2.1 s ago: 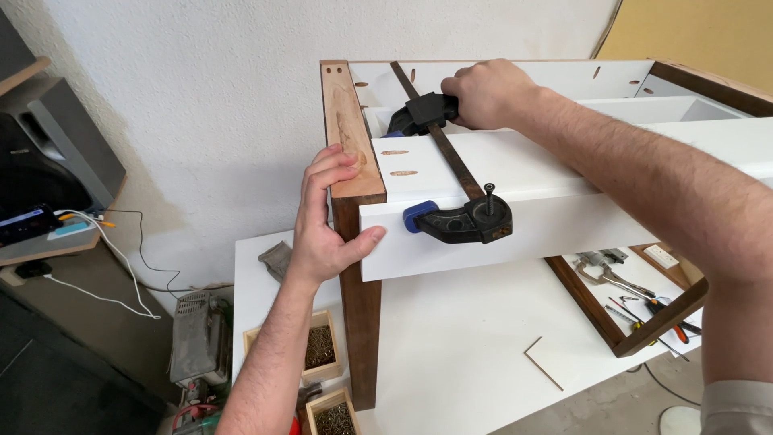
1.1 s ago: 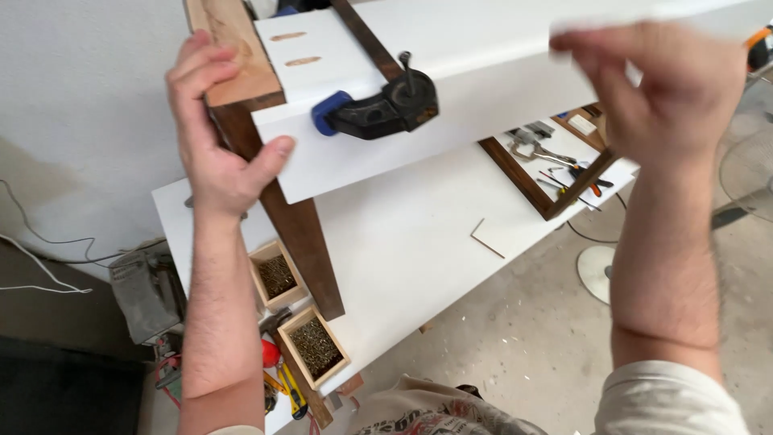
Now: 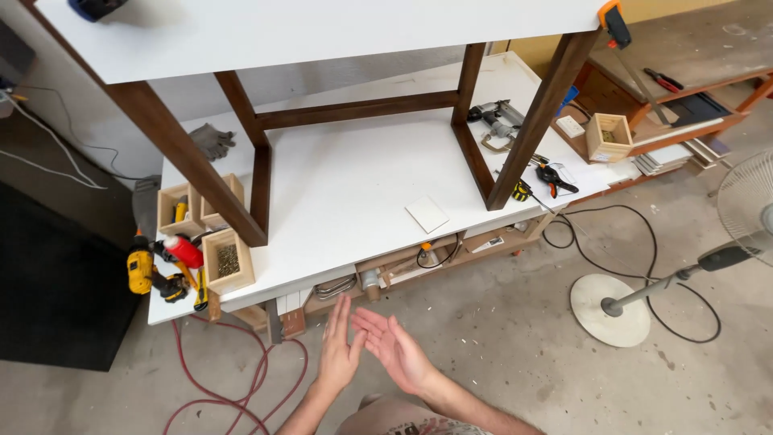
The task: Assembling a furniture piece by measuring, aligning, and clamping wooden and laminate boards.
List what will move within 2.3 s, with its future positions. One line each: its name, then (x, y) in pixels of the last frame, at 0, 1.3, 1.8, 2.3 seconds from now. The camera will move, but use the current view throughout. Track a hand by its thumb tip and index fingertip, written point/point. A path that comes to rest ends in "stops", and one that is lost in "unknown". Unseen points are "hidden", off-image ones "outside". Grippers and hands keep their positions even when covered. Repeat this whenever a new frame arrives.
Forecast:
left hand: (363, 330)/(350, 300) outside outside outside
right hand: (389, 320)/(355, 314) outside outside outside

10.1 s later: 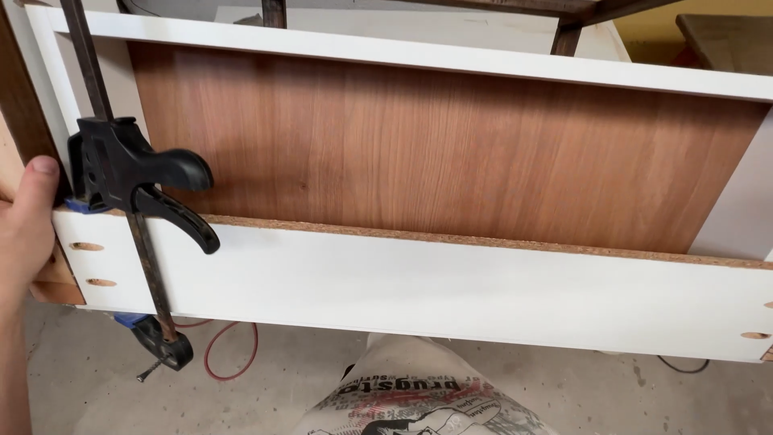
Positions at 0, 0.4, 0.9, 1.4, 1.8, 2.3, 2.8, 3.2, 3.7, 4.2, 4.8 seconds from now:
wooden desk frame with white panels and drawer: (405, 193) (406, 217) (408, 200) (429, 179) (407, 168) (411, 171) (406, 177) (397, 174) (395, 182) (405, 192) (407, 183)
black bar clamp with blue pads: (135, 211) (162, 256) (205, 296) (261, 270) (273, 253) (283, 234) (282, 237) (278, 234) (282, 239) (304, 254) (282, 241)
left hand: (42, 158)/(46, 185) (84, 242)/(46, 248) (158, 276)/(122, 284) (226, 255)/(209, 251) (245, 240)/(229, 236) (252, 225)/(236, 216) (257, 219)/(236, 210) (252, 222)/(233, 213) (254, 224)/(234, 215) (263, 225)/(243, 214) (261, 229)/(243, 220)

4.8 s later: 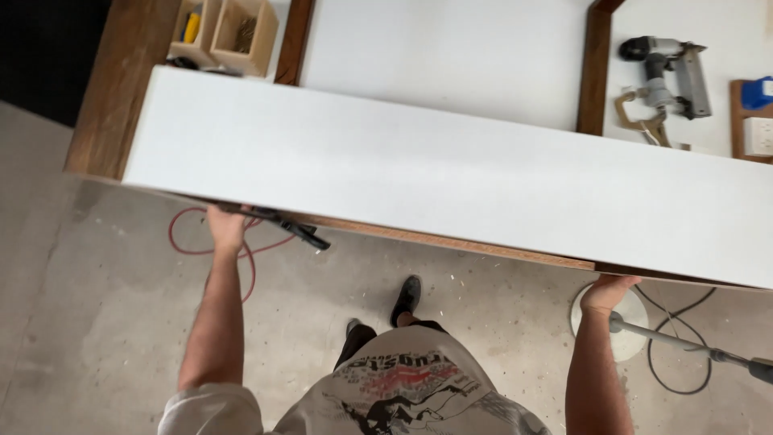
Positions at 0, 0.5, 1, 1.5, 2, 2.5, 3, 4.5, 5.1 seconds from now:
wooden desk frame with white panels and drawer: (435, 169) (436, 164) (458, 146) (446, 147) (444, 151) (436, 148) (451, 154) stops
black bar clamp with blue pads: (275, 220) (273, 227) (280, 226) (283, 221) (287, 222) (286, 222) (297, 224) stops
small white laminate block: hidden hidden hidden hidden hidden hidden hidden (769, 203) (536, 320)
left hand: (256, 197)/(236, 182) (254, 208)/(233, 204) (248, 216)/(259, 216) (234, 204)/(262, 215) (237, 204)/(261, 219) (234, 205)/(259, 218) (288, 237)/(308, 241) (422, 247)/(429, 243) (522, 307)/(511, 295)
right hand: (641, 285)/(639, 253) (628, 275)/(632, 275) (599, 257)/(623, 263) (601, 272)/(565, 269) (608, 270)/(569, 271) (604, 266)/(567, 269) (576, 268)/(548, 267) (727, 212)/(731, 214) (519, 345)/(543, 302)

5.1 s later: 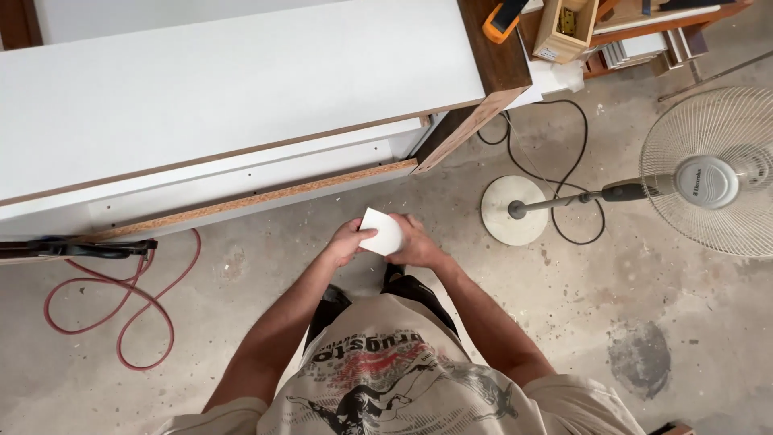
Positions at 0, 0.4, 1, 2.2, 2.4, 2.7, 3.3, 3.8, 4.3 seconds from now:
small white laminate block: (380, 232) (374, 198) (374, 185) (244, 253) (175, 268) (110, 262) (100, 245) (101, 244) (170, 265)
left hand: (378, 227)/(372, 221) (367, 195)/(355, 196) (366, 193)/(352, 187) (232, 255)/(229, 257) (161, 267)/(161, 268) (98, 262)/(97, 261) (96, 246)/(84, 245) (103, 244)/(85, 244) (162, 262)/(153, 264)
right hand: (384, 262)/(393, 214) (383, 188)/(393, 184) (382, 179)/(390, 178) (254, 243)/(262, 236) (186, 255)/(198, 248) (128, 254)/(142, 249) (125, 241)/(140, 237) (126, 240)/(138, 237) (181, 262)/(194, 252)

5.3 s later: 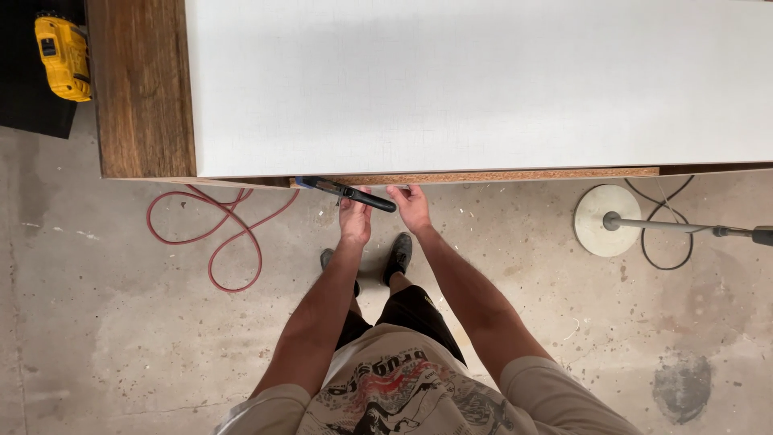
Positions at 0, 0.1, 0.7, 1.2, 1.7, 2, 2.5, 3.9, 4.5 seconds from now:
small white laminate block: hidden hidden hidden hidden hidden (388, 195) (411, 262) (734, 147) (728, 93)
left hand: (365, 187)/(355, 189) (364, 187)/(357, 189) (361, 188)/(351, 190) (361, 186)/(354, 190) (359, 184)/(353, 187) (365, 195)/(360, 202) (328, 262)/(325, 262) (590, 174)/(545, 187) (619, 181)/(579, 186)
right hand: (390, 190)/(398, 183) (389, 191)/(397, 183) (388, 191)/(394, 189) (387, 190)/(394, 183) (386, 189)/(390, 185) (394, 198)/(399, 198) (433, 258)/(429, 263) (747, 165)/(738, 161) (735, 114)/(733, 109)

